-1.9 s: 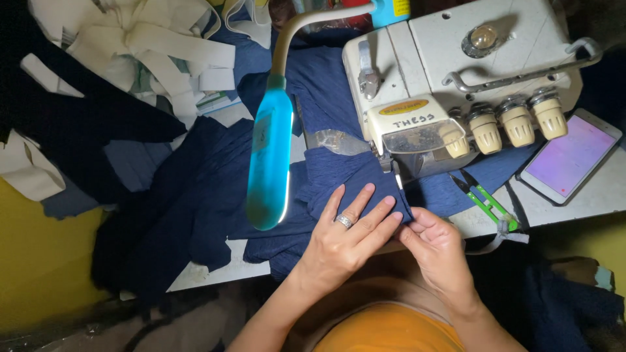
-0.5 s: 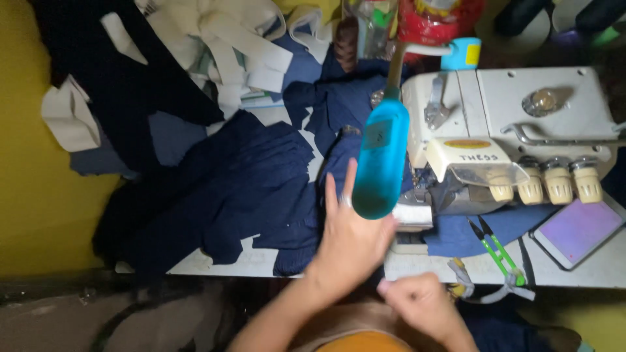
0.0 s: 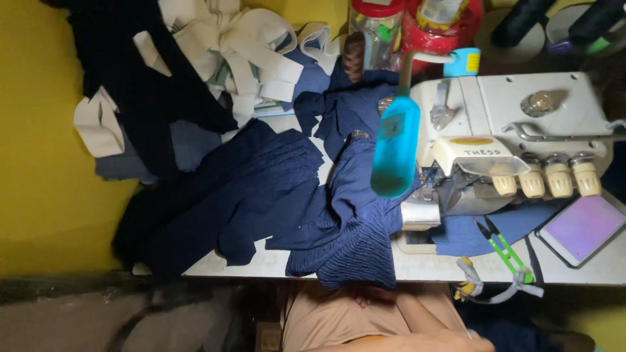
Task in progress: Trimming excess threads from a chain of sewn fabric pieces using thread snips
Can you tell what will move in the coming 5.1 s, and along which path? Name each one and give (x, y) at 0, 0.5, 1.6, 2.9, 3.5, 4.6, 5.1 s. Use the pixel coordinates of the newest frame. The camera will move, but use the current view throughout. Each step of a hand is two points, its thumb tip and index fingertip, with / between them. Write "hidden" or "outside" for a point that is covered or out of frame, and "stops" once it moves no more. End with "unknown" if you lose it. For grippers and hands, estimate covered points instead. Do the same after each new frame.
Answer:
navy crinkled fabric garment piece: (354, 220) (354, 220) (368, 229) (388, 198) (401, 195) (376, 210) (376, 223)
right hand: (356, 293)/(355, 305) (357, 321)/(358, 327) (406, 276)/(399, 266) (415, 253)/(409, 238) (440, 223)/(415, 212) (431, 225)/(431, 243) (425, 232)/(419, 234)

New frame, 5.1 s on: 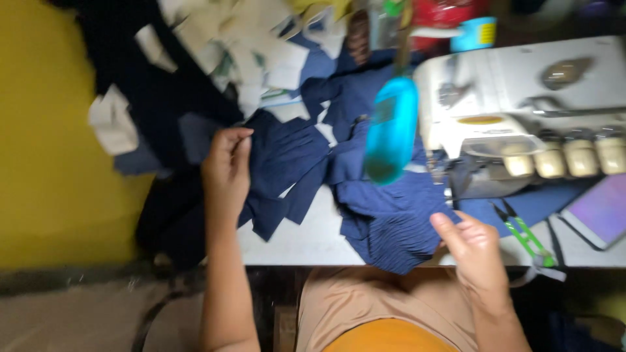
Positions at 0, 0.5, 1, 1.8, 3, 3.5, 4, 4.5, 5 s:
navy crinkled fabric garment piece: (386, 210) (383, 241) (389, 243) (397, 245) (383, 166) (392, 163) (383, 189) (376, 184) (366, 72)
navy fabric strip: (279, 161) (379, 192) (383, 192) (387, 191) (371, 192) (364, 189) (339, 169) (317, 191) hidden
left hand: (251, 144)/(255, 138) (439, 192)/(428, 192) (425, 176)/(418, 178) (431, 170)/(416, 176) (435, 229)/(450, 217) (435, 219)/(443, 208) (402, 177)/(426, 164) (364, 217)/(356, 156) (374, 107)/(347, 45)
right hand: (436, 218)/(430, 220) (436, 228)/(429, 217) (445, 215)/(435, 229) (449, 213)/(457, 238) (443, 231)/(436, 224) (449, 215)/(439, 233) (444, 192)/(445, 226) (421, 245)/(427, 271) (435, 266)/(439, 289)

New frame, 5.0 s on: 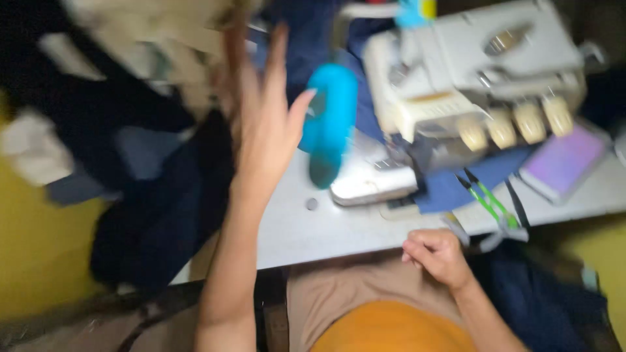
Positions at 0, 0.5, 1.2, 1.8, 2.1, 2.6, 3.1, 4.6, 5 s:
navy crinkled fabric garment piece: (308, 54) (285, 81) stops
navy crinkled fabric garment piece: hidden (558, 320) (558, 320) (500, 302) (434, 294) (374, 252) (358, 209) (367, 208) (358, 203)
left hand: (315, 92)/(268, 26) (360, 211)/(326, 178) (353, 218)/(342, 198) (490, 331)/(487, 318) (421, 302)/(426, 288) (294, 319)/(290, 309) (397, 276)/(374, 238) (378, 153)/(362, 163) (355, 151)/(342, 144)
right hand: (402, 244)/(409, 265) (468, 300)/(465, 300) (592, 336)/(595, 337) (565, 348)/(572, 337) (454, 333)/(430, 248) (428, 257)/(427, 249) (403, 220)/(392, 208) (412, 210)/(410, 216) (413, 201)/(411, 203)

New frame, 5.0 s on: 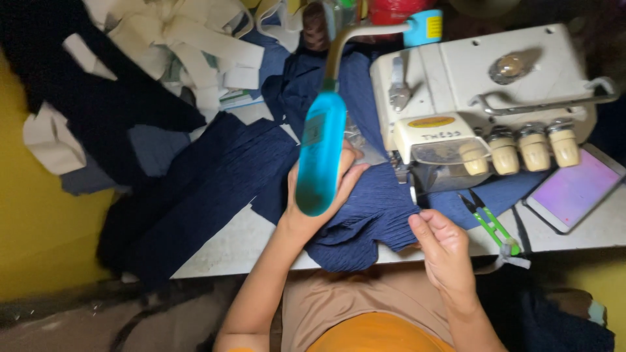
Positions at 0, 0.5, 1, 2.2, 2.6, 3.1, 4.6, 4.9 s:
navy crinkled fabric garment piece: (360, 215) (358, 212) (355, 208) (373, 190) (365, 235) (357, 238) (381, 222) (374, 234)
navy fabric strip: hidden (234, 162) (236, 159) (309, 207) (308, 205) (315, 201) (320, 188) (319, 190)
left hand: (358, 166)/(346, 158) (248, 167)/(241, 160) (258, 165)/(248, 166) (379, 237)/(386, 215) (381, 204)/(366, 205) (395, 198)/(389, 175) (381, 217)/(405, 195) (381, 216)/(404, 209)
right hand: (415, 219)/(413, 220) (403, 220)/(401, 214) (402, 222)/(401, 214) (403, 227)/(399, 220) (404, 227)/(400, 215) (418, 222)/(404, 218) (406, 220)/(403, 222) (412, 229)/(404, 219)

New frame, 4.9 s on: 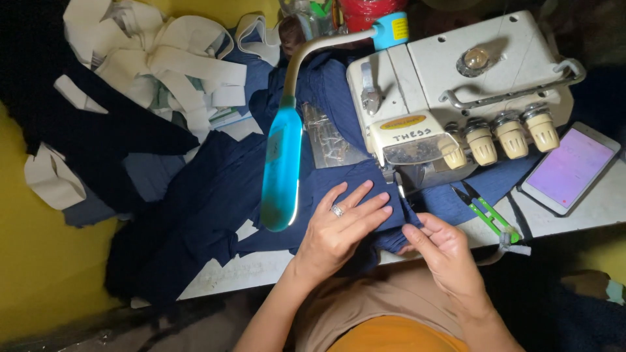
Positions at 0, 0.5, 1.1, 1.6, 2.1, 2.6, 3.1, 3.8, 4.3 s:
navy crinkled fabric garment piece: (374, 237) (349, 204) (338, 185) (298, 181) (322, 225) (315, 218) (335, 211) (337, 220) (344, 198)
navy fabric strip: (308, 200) (313, 202) (288, 204) (265, 207) hidden hidden hidden hidden hidden
left hand: (368, 220)/(389, 211) (389, 237)/(401, 229) (359, 212)/(377, 206) (348, 202)/(339, 167) (201, 232)/(192, 208) (347, 259)/(348, 236) (377, 259)/(391, 228) (312, 174)/(296, 176) (375, 237)/(371, 204)
right hand: (406, 228)/(398, 219) (404, 235)/(394, 228) (395, 201)/(392, 228) (392, 212)/(385, 235) (362, 263)/(390, 277) (381, 255)/(343, 235) (376, 252)/(369, 226) (366, 246)/(364, 251) (389, 231)/(387, 219)

